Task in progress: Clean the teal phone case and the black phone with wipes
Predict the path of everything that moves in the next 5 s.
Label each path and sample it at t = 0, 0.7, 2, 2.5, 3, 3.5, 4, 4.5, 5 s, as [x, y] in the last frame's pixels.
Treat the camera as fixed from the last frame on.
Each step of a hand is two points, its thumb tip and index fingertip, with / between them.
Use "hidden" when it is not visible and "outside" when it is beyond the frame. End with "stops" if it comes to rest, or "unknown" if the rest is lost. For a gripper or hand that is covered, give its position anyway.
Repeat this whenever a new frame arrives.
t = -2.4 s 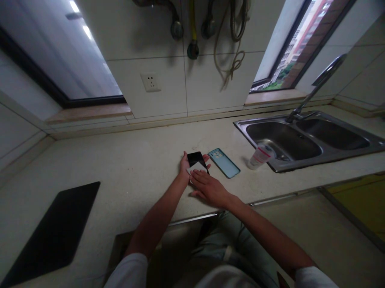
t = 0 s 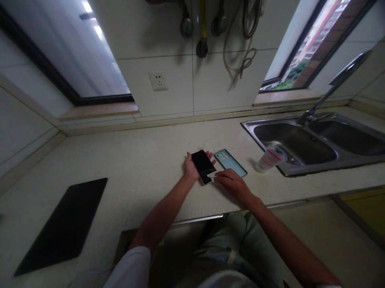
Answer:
white cleaning wipe: [212, 175] [215, 163] [211, 161] [207, 148] [207, 159] [211, 164] [206, 172] [206, 173] [212, 169]
left hand: [188, 152]/[201, 150] [192, 150]/[208, 149] [193, 150]/[212, 150] [202, 151]/[213, 150] [193, 151]/[213, 150] [193, 151]/[210, 149] [192, 151]/[208, 150] stops
right hand: [219, 181]/[213, 180] [212, 166]/[210, 165] [203, 180]/[203, 164] [200, 159]/[203, 144] [199, 184]/[195, 168] [206, 187]/[204, 172] [209, 183]/[201, 182] [207, 178]/[204, 180] [212, 178]/[209, 179]

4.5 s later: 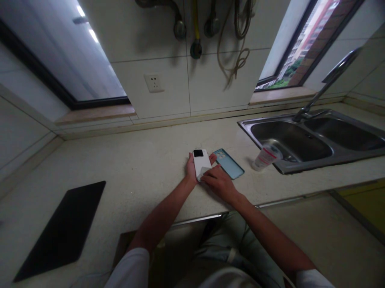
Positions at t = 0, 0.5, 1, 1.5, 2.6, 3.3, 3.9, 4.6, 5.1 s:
black phone with white back: [202, 165] [202, 164] [200, 162] [205, 164] [207, 171] [202, 164] [204, 164] stops
white cleaning wipe: [204, 173] [210, 169] [208, 169] [207, 163] hidden [204, 155] [210, 183] [203, 160] [206, 173]
left hand: [191, 153]/[207, 151] [191, 153]/[205, 151] [189, 153]/[202, 152] [195, 153]/[211, 152] [202, 155]/[215, 155] [194, 151]/[211, 151] [192, 152]/[208, 151] [196, 152]/[213, 152] [194, 152]/[208, 150]
right hand: [205, 179]/[202, 180] [210, 178]/[207, 179] [208, 178]/[206, 178] [208, 165]/[206, 164] [191, 154]/[191, 155] [209, 167]/[200, 156] [216, 185]/[211, 169] [198, 174]/[195, 163] [212, 187]/[199, 179]

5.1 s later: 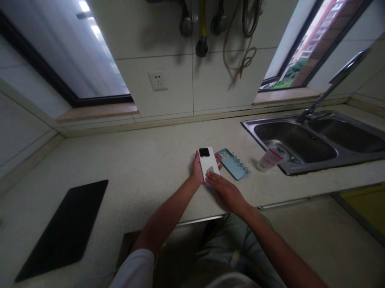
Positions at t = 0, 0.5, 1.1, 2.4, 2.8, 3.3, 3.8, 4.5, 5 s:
white cleaning wipe: [210, 173] [212, 155] hidden [234, 170] [224, 151] [202, 150] [212, 177] [206, 166] [239, 178]
right hand: [216, 187]/[203, 179] [202, 172]/[203, 157] [197, 171]/[192, 159] [229, 168]/[231, 163] [219, 153]/[218, 147] [200, 159]/[194, 156] [214, 189]/[205, 179] [207, 176]/[198, 169] [240, 181]/[232, 173]

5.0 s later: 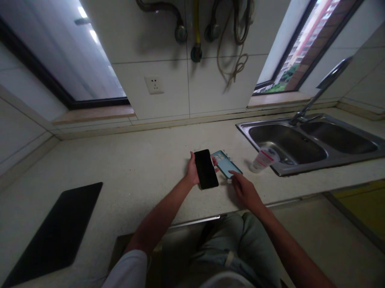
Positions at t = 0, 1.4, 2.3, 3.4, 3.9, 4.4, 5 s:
black phone with white back: [206, 169] [208, 169] [240, 178] [220, 167] [220, 167] [224, 167] [226, 168]
teal phone case: [226, 164] [226, 164] [223, 161] [219, 170] [219, 168] [224, 169] [226, 170]
white cleaning wipe: [230, 179] [275, 186] stops
left hand: [191, 152]/[211, 155] [194, 156]/[204, 156] [213, 158]/[211, 154] [208, 162]/[206, 164] [207, 162]/[205, 159] [213, 165]/[208, 165] [215, 161]/[212, 162]
right hand: [234, 183]/[226, 175] [225, 183]/[223, 178] [254, 184]/[257, 185] [228, 174]/[232, 169] [230, 173]/[236, 173] [241, 168]/[238, 173] [245, 167]/[239, 170]

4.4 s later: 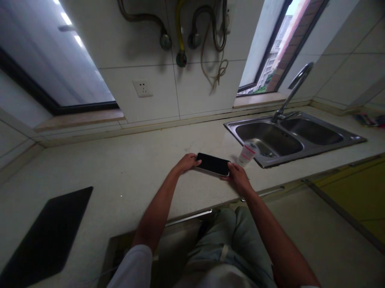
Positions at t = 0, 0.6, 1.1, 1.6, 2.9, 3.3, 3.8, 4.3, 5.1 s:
black phone with white back: [213, 164] [215, 164] [216, 163] [216, 165] [203, 170] [198, 171] stops
teal phone case: [213, 166] [216, 166] [216, 164] [216, 166] [203, 172] [198, 172] stops
left hand: [203, 162]/[198, 163] [205, 158]/[202, 160] [206, 157]/[203, 158] [206, 163]/[205, 162] [197, 157]/[197, 159] [196, 157]/[195, 160] [195, 157]/[191, 157] [196, 155]/[194, 152] [239, 206]/[233, 206]
right hand: [228, 163]/[226, 168] [231, 162]/[227, 165] [230, 164]/[228, 169] [231, 162]/[226, 166] [223, 171]/[220, 170] [222, 173]/[220, 171] [222, 173]/[220, 172] [225, 173]/[222, 173] [222, 172]/[226, 183]

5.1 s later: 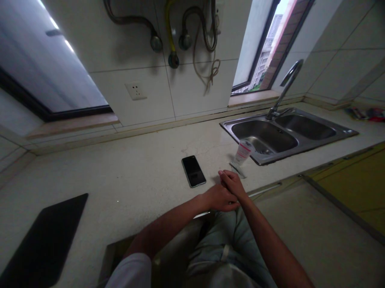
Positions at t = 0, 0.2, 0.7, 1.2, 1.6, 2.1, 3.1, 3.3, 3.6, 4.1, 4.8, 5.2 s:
left hand: [238, 205]/[232, 206] [237, 203]/[231, 203] [205, 169]/[190, 154] [197, 167]/[184, 153] [196, 168]/[183, 149] [197, 166]/[182, 152] [194, 168]/[181, 152] stops
right hand: [220, 172]/[224, 183] [221, 171]/[224, 182] [227, 168]/[226, 179] stops

